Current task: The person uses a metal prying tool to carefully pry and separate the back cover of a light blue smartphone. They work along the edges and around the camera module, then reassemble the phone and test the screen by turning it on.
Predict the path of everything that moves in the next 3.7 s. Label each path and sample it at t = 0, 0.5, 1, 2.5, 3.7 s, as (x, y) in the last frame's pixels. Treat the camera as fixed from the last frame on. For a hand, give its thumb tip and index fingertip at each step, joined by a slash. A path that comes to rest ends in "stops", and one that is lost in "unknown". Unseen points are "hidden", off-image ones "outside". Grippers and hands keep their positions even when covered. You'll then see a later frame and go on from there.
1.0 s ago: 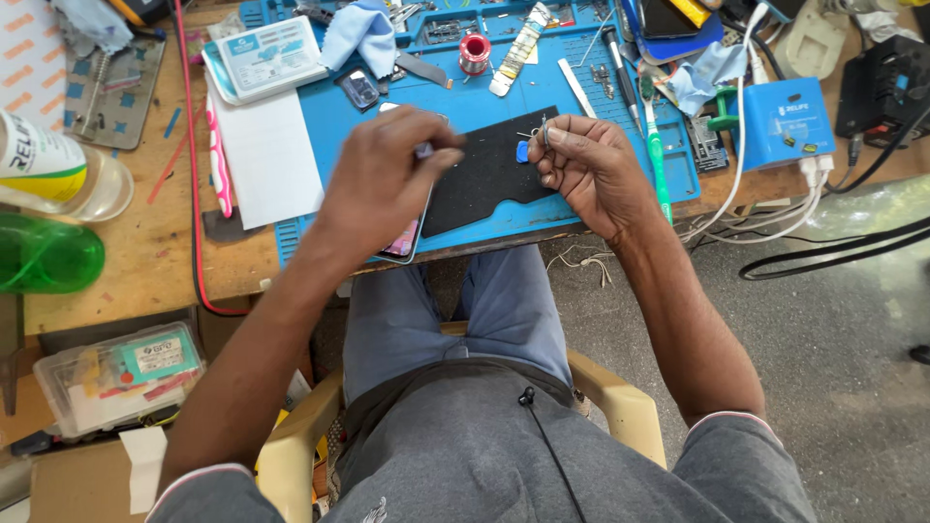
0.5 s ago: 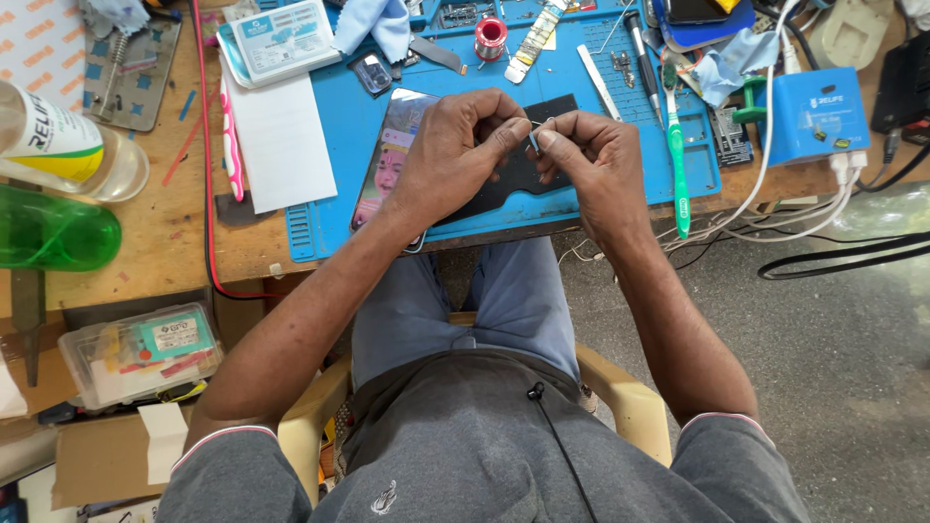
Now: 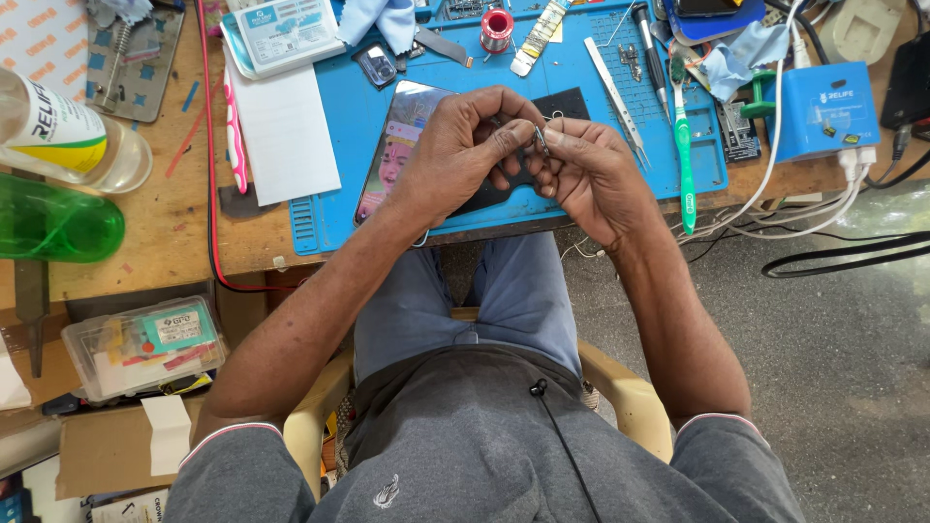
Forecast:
small clear pink plastic pouch: hidden hidden outside (539, 41) (541, 79)
left hand: (531, 124)/(541, 127) (519, 124)/(512, 130) outside (566, 9)/outside (573, 67)/(557, 19)
right hand: (552, 130)/(536, 143) (527, 150)/(525, 156) (558, 122)/(558, 121) (564, 64)/(567, 55) (578, 54)/(582, 13)

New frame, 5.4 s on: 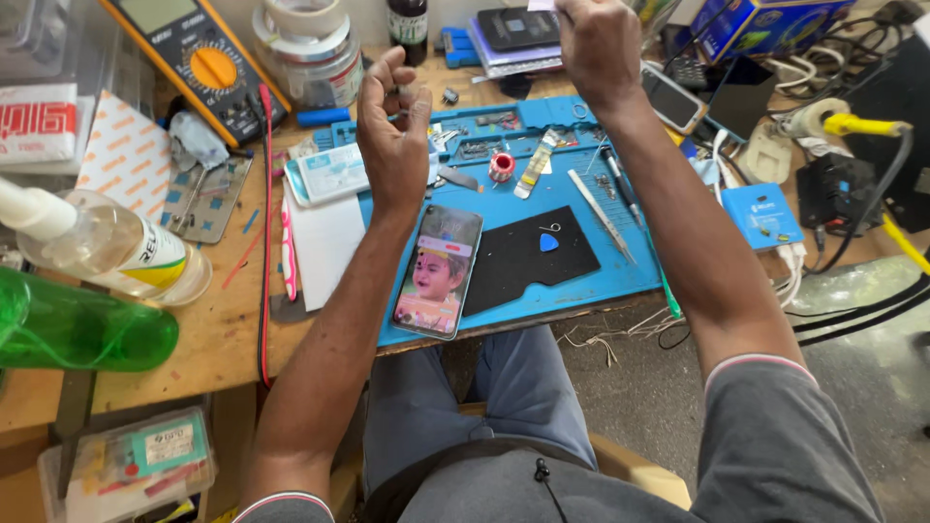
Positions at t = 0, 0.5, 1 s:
left hand: (432, 66)/(401, 16) (309, 19)/outside (423, 175)/(399, 137)

